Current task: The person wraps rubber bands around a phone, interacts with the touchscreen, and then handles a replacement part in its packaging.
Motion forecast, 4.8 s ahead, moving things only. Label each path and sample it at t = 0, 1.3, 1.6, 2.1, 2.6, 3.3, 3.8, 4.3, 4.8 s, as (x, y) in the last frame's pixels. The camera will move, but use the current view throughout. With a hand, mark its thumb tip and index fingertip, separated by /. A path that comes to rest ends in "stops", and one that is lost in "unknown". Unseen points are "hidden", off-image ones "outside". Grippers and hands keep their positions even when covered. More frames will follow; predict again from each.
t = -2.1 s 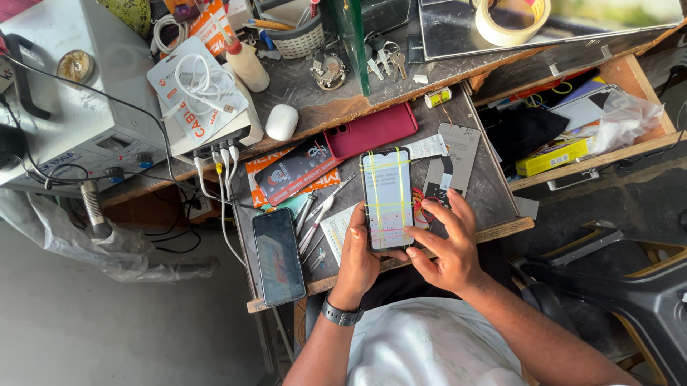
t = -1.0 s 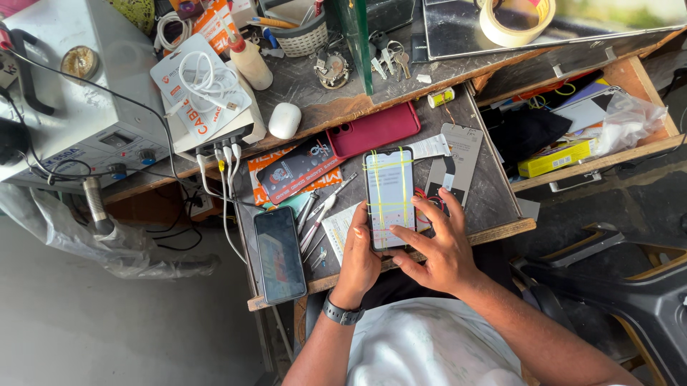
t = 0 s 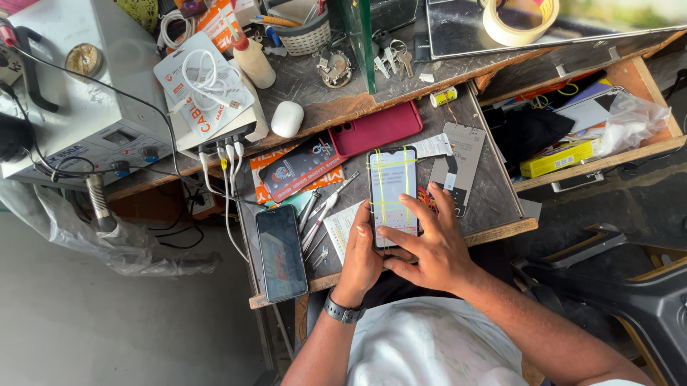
right hand: (389, 264)/(384, 232) (405, 252)/(407, 233) (407, 251)/(409, 232) (409, 249)/(409, 232) (397, 259)/(398, 233) (408, 201)/(425, 156) (423, 210)/(431, 181) (392, 217)/(402, 174) (415, 228)/(418, 209)

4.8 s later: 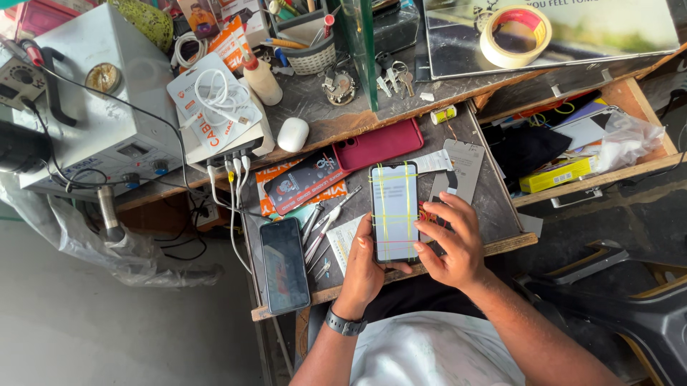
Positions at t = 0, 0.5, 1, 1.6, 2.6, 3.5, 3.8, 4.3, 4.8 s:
smartphone wrapped in rubber bands: (395, 211) (394, 212) (394, 212) (394, 211) (392, 211) (396, 211) (398, 188) (381, 145) (401, 187)
left hand: (360, 237)/(387, 209) (358, 236)/(385, 208) (358, 236)/(387, 210) (359, 237)/(386, 208) (385, 234)/(385, 208) (390, 231)/(385, 202) (389, 210)/(386, 182) (405, 182)/(396, 171) (398, 224)/(387, 196)
right hand: (415, 242)/(418, 223) (410, 256)/(409, 237) (406, 256)/(406, 235) (410, 209)/(424, 172) (403, 270)/(404, 238) (404, 235)/(405, 203) (412, 214)/(414, 184) (400, 196)/(397, 176) (417, 219)/(416, 194)

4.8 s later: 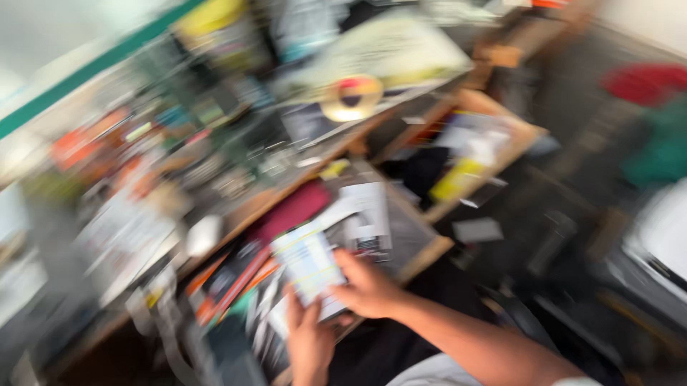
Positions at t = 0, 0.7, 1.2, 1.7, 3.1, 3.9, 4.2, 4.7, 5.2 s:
smartphone wrapped in rubber bands: (311, 270) (308, 288) (307, 289) (308, 290) (307, 289) (306, 289) (306, 290) (309, 291) (315, 292)
left hand: (326, 303)/(308, 282) (302, 317)/(298, 286) (310, 324)/(301, 286) (309, 325)/(301, 288) (302, 325)/(302, 290) (298, 326)/(297, 292) (300, 326)/(300, 291) (299, 327)/(301, 292) (305, 330)/(306, 291)
right hand: (330, 292)/(323, 271) (333, 300)/(315, 276) (323, 269)/(313, 240) (321, 282)/(309, 246) (331, 325)/(318, 274) (331, 326)/(321, 275) (329, 325)/(318, 277) (328, 319)/(322, 282) (327, 292)/(320, 283)

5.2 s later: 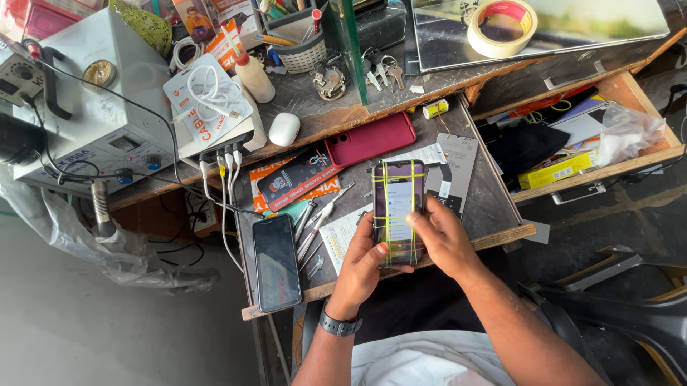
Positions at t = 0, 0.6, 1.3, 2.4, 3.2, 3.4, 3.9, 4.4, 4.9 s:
right hand: (410, 218)/(401, 206) (407, 243)/(404, 200) (409, 225)/(403, 202) (410, 224)/(403, 201) (413, 226)/(404, 204) (413, 228)/(404, 203) (400, 228)/(403, 200) (398, 242)/(404, 201) (396, 248)/(424, 186)

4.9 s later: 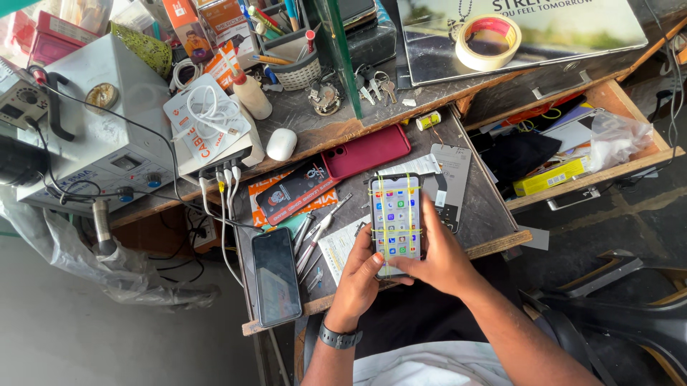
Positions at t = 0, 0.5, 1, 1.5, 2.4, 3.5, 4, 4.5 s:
right hand: (393, 258)/(419, 196) (413, 275)/(399, 233) (420, 278)/(399, 237) (406, 255)/(404, 212) (404, 241)/(412, 189) (406, 260)/(400, 219) stops

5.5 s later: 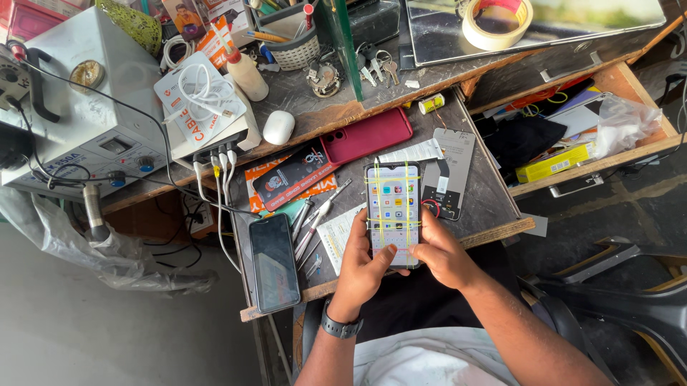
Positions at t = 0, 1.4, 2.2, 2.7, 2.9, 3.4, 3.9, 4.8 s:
smartphone wrapped in rubber bands: (394, 216) (395, 214) (397, 216) (396, 218) (397, 218) (398, 218) (394, 219) (411, 223)
left hand: (393, 247)/(381, 207) (384, 253)/(376, 205) (391, 251)/(377, 204) (393, 244)/(381, 206) (388, 244)/(378, 207) (382, 248)/(382, 206) (397, 244)/(380, 207) (404, 260)/(392, 211)
right hand: (413, 248)/(399, 206) (403, 253)/(401, 207) (415, 248)/(401, 205) (412, 244)/(399, 209) (403, 246)/(400, 212) (417, 243)/(400, 207) (408, 248)/(398, 214) (441, 184)/(412, 194)

